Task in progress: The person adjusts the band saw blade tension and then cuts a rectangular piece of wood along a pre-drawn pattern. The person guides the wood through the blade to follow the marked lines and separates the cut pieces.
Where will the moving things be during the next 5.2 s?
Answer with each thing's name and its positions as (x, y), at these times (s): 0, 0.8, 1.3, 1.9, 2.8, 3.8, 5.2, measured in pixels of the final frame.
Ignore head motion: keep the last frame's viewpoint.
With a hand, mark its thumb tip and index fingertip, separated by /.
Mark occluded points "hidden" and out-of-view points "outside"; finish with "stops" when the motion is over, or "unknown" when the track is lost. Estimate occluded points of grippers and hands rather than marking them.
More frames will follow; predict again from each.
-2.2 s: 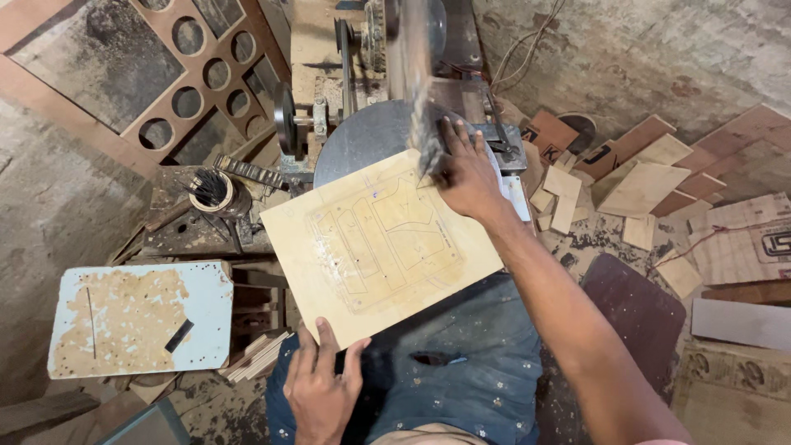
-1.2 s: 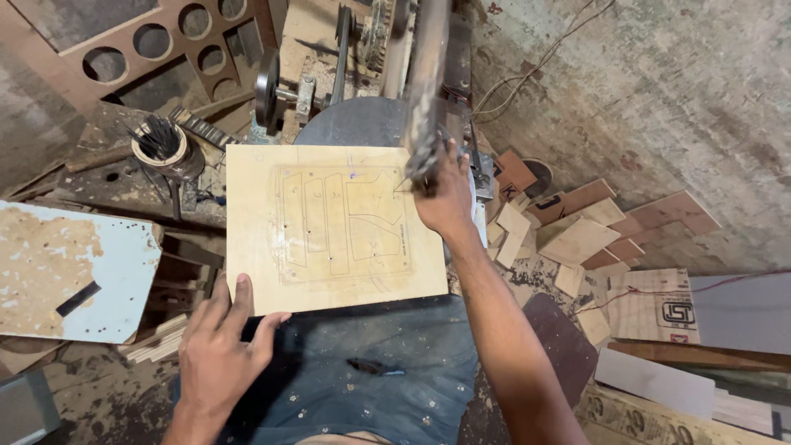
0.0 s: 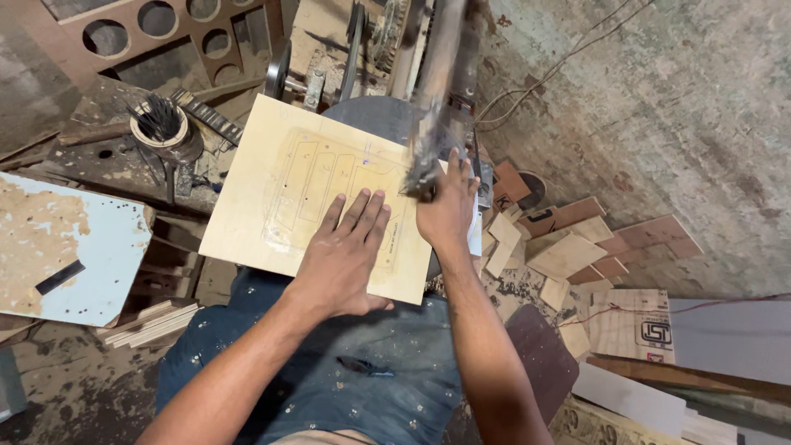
plywood board with drawn pattern: (324, 201) (332, 195) (332, 196) (335, 204) (325, 205) (337, 193) (328, 173)
small curved plywood cutout: hidden hidden hidden hidden hidden (385, 189) (88, 278)
left hand: (385, 308)/(384, 204) (373, 302)/(380, 203) (354, 282)/(379, 199) (357, 293)/(381, 209) (264, 285)/(265, 270) (336, 232)/(333, 194) (340, 314)/(321, 270)
right hand: (425, 190)/(429, 165) (502, 191)/(501, 183) (464, 217)/(476, 202) (474, 233)/(469, 231) (373, 254)/(381, 211) (398, 284)/(389, 245) (406, 262)/(418, 231)

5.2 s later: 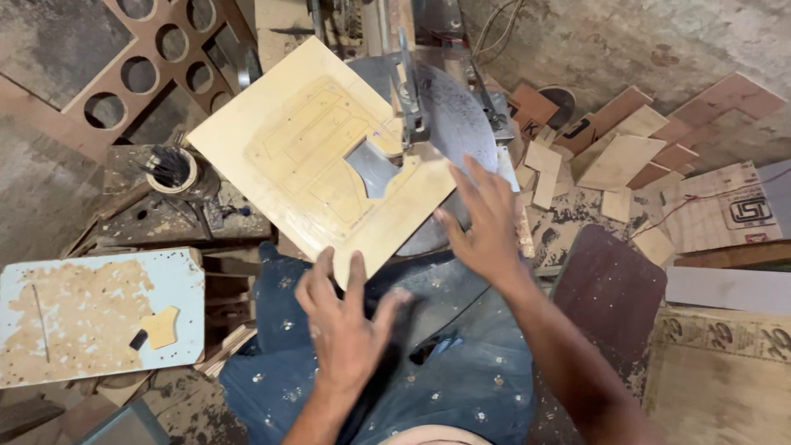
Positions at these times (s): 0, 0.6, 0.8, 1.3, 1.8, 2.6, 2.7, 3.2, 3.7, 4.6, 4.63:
plywood board with drawn pattern: (326, 158) (363, 116) (365, 110) (374, 105) (378, 106) (377, 104) (376, 103) (375, 99) (371, 99) (354, 97) (354, 97)
left hand: (386, 291)/(352, 255) (411, 220)/(356, 161) (418, 224)/(359, 155) (406, 226)/(358, 150) (406, 230)/(370, 144) (403, 225)/(367, 141) (402, 224)/(368, 140) (402, 221)/(366, 135) (405, 215)/(366, 137) (418, 212)/(356, 144) (418, 213)/(355, 146)
right hand: (435, 221)/(437, 186) (468, 174)/(481, 147) (497, 170)/(512, 140) (492, 184)/(500, 162) (418, 165)/(414, 144) (417, 161)/(423, 137) (417, 160)/(423, 136) (417, 157)/(425, 134) (417, 156)/(424, 142) (414, 149)/(418, 124) (413, 149)/(417, 121)

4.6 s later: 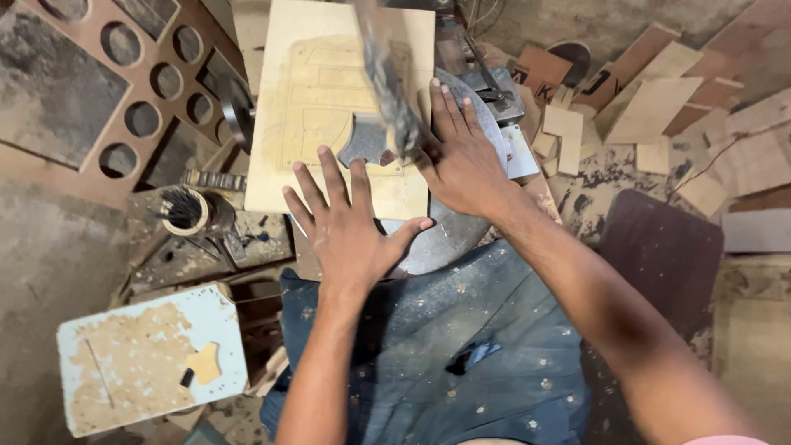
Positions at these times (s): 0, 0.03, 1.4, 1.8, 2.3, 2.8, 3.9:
plywood board with drawn pattern: (342, 111) (342, 111) (328, 129) (327, 128) (322, 134) (313, 145) (352, 251)
left hand: (431, 222)/(353, 160) (430, 222)/(353, 163) (444, 205)/(351, 170) (435, 201)/(351, 167) (256, 181)/(246, 176) (260, 209)/(262, 202) (406, 312)/(409, 299)
right hand: (415, 153)/(417, 124) (415, 153)/(415, 120) (416, 149)/(424, 124) (424, 167)/(422, 162) (415, 211)/(420, 170) (415, 211)/(424, 169) (427, 178)/(416, 151)

